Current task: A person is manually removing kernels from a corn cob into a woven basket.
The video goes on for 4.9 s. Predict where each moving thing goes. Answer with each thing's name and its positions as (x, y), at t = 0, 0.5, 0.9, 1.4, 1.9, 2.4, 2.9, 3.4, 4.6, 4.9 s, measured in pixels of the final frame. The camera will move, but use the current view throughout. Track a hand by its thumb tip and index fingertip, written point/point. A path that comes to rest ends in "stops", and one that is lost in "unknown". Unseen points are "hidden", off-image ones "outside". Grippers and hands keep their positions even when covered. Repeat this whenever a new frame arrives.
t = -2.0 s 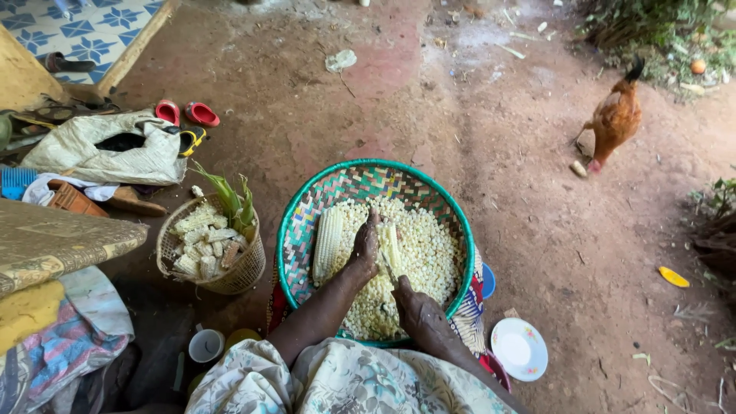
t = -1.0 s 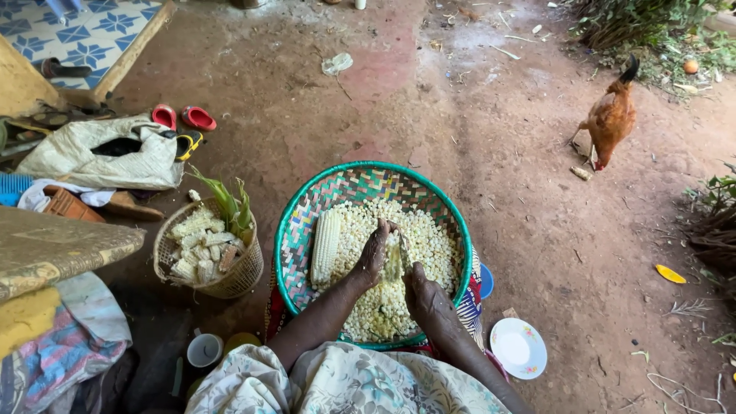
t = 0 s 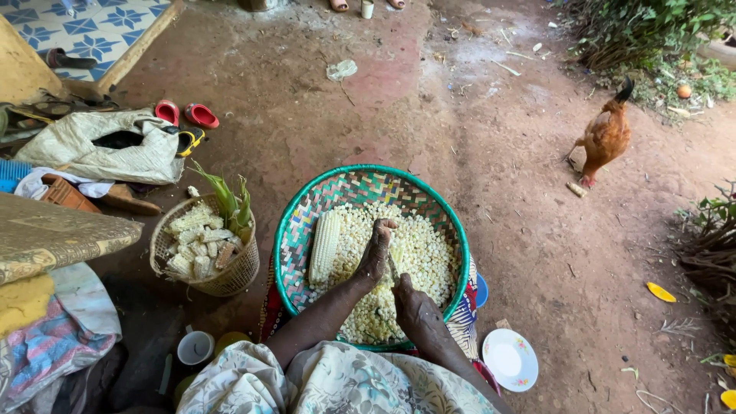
partly shelled corn cob: (389, 260) (388, 255) (383, 262) (381, 261) (383, 262) (379, 257) (379, 257) (377, 255) (369, 248) (365, 244)
left hand: (382, 230)/(396, 228) (361, 215)/(386, 220) (361, 211)/(390, 235) (363, 214)/(383, 238) (372, 217)/(386, 236) (360, 209)/(385, 232) (361, 213)/(384, 228) (357, 212)/(377, 227) (344, 209)/(365, 222) (337, 204)/(359, 219)
right hand: (394, 291)/(400, 282) (397, 295)/(402, 273) (397, 294)/(404, 272) (393, 294)/(402, 270) (392, 288)/(398, 271) (398, 301)/(408, 276) (390, 305)/(399, 280) (381, 298)/(391, 272) (381, 294)/(389, 274) (383, 305)/(387, 289)

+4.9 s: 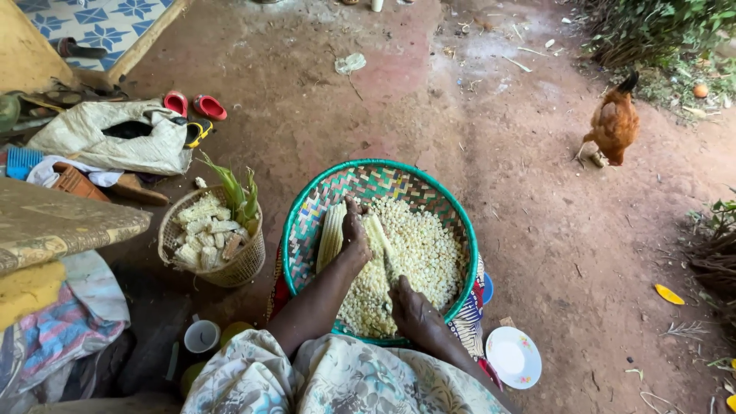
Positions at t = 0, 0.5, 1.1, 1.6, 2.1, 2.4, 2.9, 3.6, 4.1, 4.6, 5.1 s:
partly shelled corn cob: (375, 237) (375, 237) (375, 240) (383, 239) (382, 247) (384, 245) (388, 252) (393, 257) (393, 262) (390, 261) (385, 267)
red-handled knife: (391, 275) (396, 270) (393, 271) (401, 264) (396, 267) (395, 270) (404, 266) (406, 264) (407, 266) (413, 270) (404, 283)
left hand: (347, 196)/(369, 212) (358, 193)/(381, 212) (355, 197)/(374, 216) (365, 196)/(385, 218) (371, 199)/(390, 228) (368, 202)/(379, 224) (376, 205)/(389, 225) (387, 214)/(395, 236) (389, 216)/(395, 237) (382, 208)/(400, 238) (389, 210)/(404, 246)
right hand: (391, 298)/(396, 283) (395, 296)/(406, 274) (392, 285)/(397, 268) (398, 293)/(408, 264) (394, 293)/(402, 265) (396, 284)/(401, 272) (400, 290)/(412, 269) (401, 288)/(412, 259) (402, 288)/(411, 264) (407, 291)/(416, 267) (402, 294)/(406, 274)

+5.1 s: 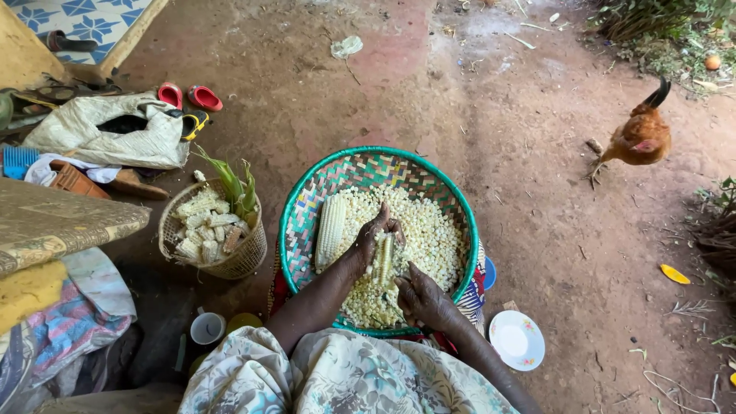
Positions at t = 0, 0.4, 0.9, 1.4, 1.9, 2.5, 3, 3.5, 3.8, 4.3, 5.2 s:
partly shelled corn cob: (383, 258) (377, 268) (387, 247) (397, 232) (426, 243) (423, 240) (423, 244) (425, 247) (419, 255) (418, 256) (412, 263)
red-handled knife: (401, 274) (401, 272) (409, 259) (427, 301) stops
left hand: (385, 201)/(401, 236) (397, 206)/(399, 246) (362, 197)/(384, 221) (358, 197)/(384, 209) (410, 236)/(411, 244) (408, 238)/(411, 247) (412, 238)/(413, 250) (406, 250)/(408, 257) (413, 265)/(410, 272) (410, 266)/(408, 274) (404, 262)/(401, 271)
right hand: (400, 284)/(404, 264) (402, 293)/(404, 261) (405, 271)/(409, 250) (397, 253)/(412, 230) (449, 221)/(446, 217) (441, 207)/(432, 207) (445, 212)/(435, 210) (435, 215)/(421, 214) (427, 219)/(413, 221) (424, 223)/(411, 223) (428, 229)/(411, 230)

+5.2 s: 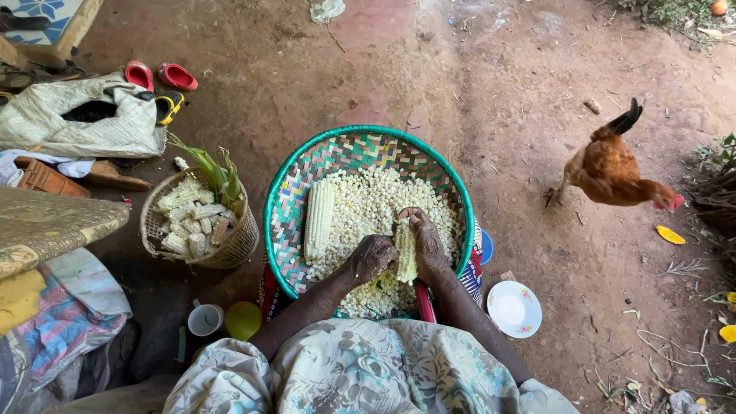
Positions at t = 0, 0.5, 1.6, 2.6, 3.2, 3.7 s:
partly shelled corn cob: (405, 250) (408, 253) (402, 252) (399, 259) (403, 259) (379, 232)
left hand: (396, 248)/(394, 257) (400, 248)/(398, 256) (396, 246)/(398, 243) (385, 245)/(388, 251) (393, 242)/(402, 238) (376, 243)/(379, 219)
right hand: (420, 214)/(402, 215) (415, 216)/(396, 218) (412, 218)/(394, 221) (408, 214)/(393, 220) (418, 220)/(404, 226) (413, 237)/(412, 218)

